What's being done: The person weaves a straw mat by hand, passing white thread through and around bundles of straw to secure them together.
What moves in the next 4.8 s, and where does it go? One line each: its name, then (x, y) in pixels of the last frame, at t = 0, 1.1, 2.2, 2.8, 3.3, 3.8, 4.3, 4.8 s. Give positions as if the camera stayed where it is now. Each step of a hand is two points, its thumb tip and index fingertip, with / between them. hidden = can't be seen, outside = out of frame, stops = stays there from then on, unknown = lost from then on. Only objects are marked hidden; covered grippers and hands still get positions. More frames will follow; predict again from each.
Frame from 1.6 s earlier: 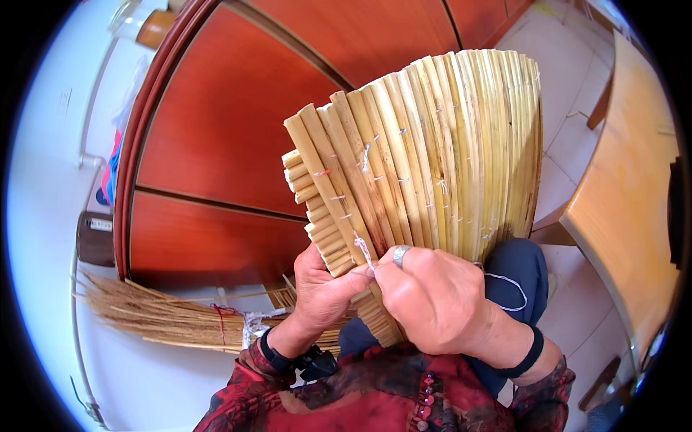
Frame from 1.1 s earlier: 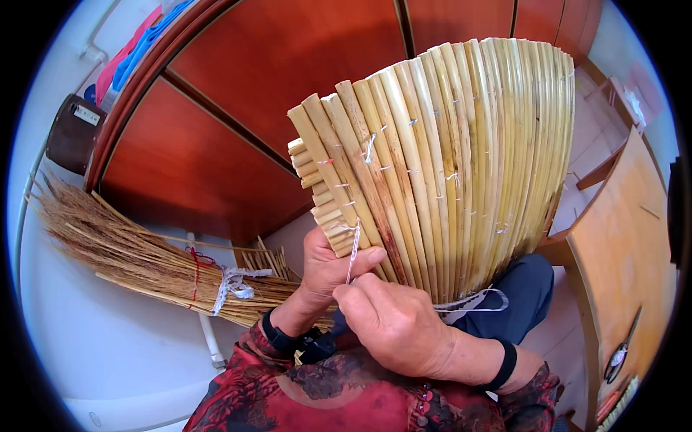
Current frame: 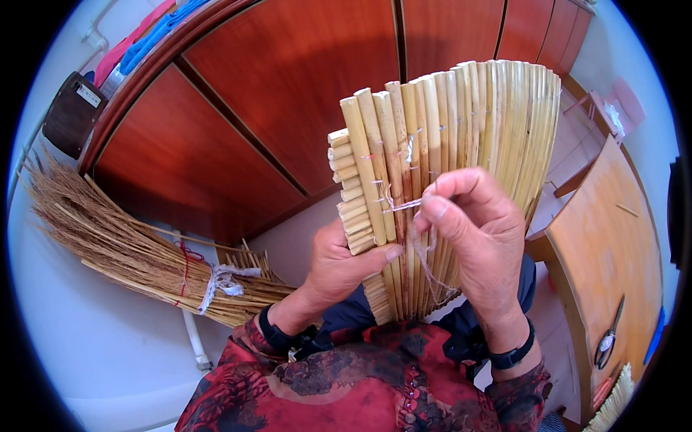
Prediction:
woven straw mat: (432, 167) (444, 174) (454, 183) (470, 191) (493, 197) (502, 200) (500, 199) (509, 210)
white thread with needle: (409, 205) (366, 244) (445, 227) (470, 232) (487, 204) (491, 204) (490, 205) (511, 225)
left hand: (394, 252)/(393, 218) (393, 256)/(388, 216) (408, 259)/(408, 226) (434, 245)/(433, 209) (466, 237)/(467, 204) (468, 237)/(472, 207) (469, 239)/(471, 209) (486, 252)/(490, 222)
right hand: (428, 202)/(429, 196) (358, 292)/(364, 285) (478, 239)/(484, 232) (512, 218)/(516, 204) (494, 229)/(495, 212) (499, 228)/(498, 214) (499, 226)/(498, 215) (526, 248)/(523, 238)

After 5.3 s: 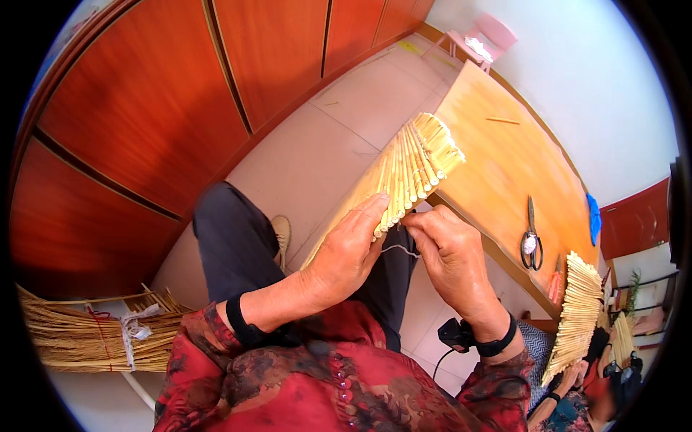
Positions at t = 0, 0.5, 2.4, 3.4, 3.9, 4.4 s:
woven straw mat: (384, 184) (357, 197) (353, 174) (353, 172) stops
white thread with needle: (401, 248) (407, 252) (398, 230) (394, 227) (393, 225) (390, 223)
left hand: (378, 239)/(386, 198) (377, 243)/(386, 202) (371, 227)/(380, 175) (369, 225)/(379, 172) (367, 224)/(378, 172) (363, 224)/(374, 170)
right hand: (415, 232)/(411, 224) (430, 242)/(423, 232) (424, 212)/(415, 203) (420, 207)/(411, 199) (418, 204)/(409, 196) (414, 202)/(406, 194)

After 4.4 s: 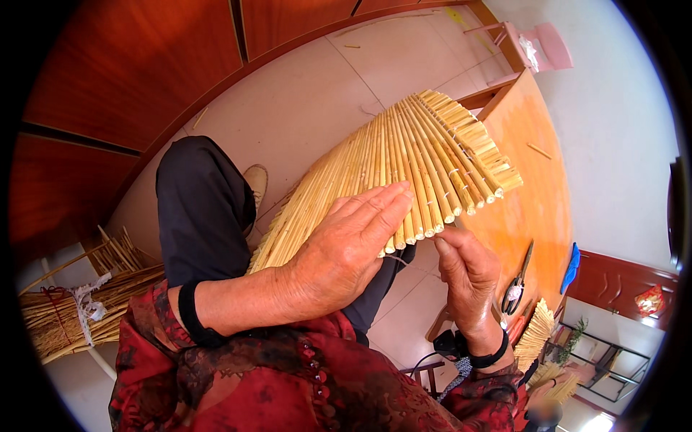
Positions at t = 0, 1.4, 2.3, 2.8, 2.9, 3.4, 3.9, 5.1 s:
woven straw mat: (371, 175) (380, 191) (394, 176) (405, 175) (404, 176) (401, 175) (450, 183) (247, 300)
white thread with needle: (401, 260) hidden (451, 262) (436, 261) (433, 259) (433, 251) (416, 225) (310, 314)
left hand: (368, 251)/(409, 193) (411, 258)/(449, 214) (412, 242)/(458, 199) (399, 240)/(453, 196) (396, 239)/(452, 196) (395, 237)/(450, 197) (398, 203)/(452, 179) (258, 317)/(285, 312)
right hand: (438, 245)/(433, 232) (474, 255)/(466, 243) (480, 239)/(473, 233) (467, 235)/(459, 233) (464, 234)/(454, 233) (466, 226)/(456, 216) (477, 212)/(459, 196) (319, 313)/(312, 313)

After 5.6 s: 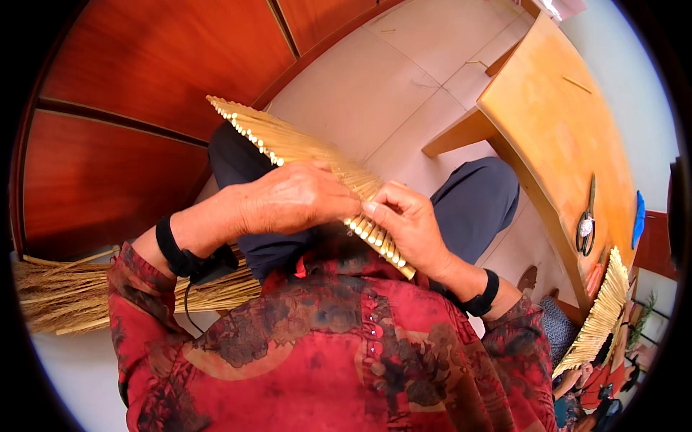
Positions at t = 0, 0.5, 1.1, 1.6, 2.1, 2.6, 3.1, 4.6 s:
woven straw mat: (316, 173) (318, 177) (291, 162) (291, 157) (298, 151) (298, 151) (291, 151) (350, 125)
white thread with needle: (362, 207) (410, 175) (454, 158) (322, 201) (293, 212) (293, 225) (272, 207) (313, 195)
left hand: (332, 216)/(348, 211) (327, 216)/(349, 210) (316, 192)/(337, 182) (318, 223)/(319, 207) (249, 229)/(256, 234) (240, 219)/(246, 228) (200, 219)/(210, 203) (265, 194)/(284, 188)
right hand: (368, 208)/(372, 216) (485, 122)/(472, 126) (605, 73)/(603, 76) (346, 192)/(345, 191) (357, 176)/(355, 182) (355, 173)/(354, 178) (348, 173)/(345, 176) (375, 158)/(370, 162)

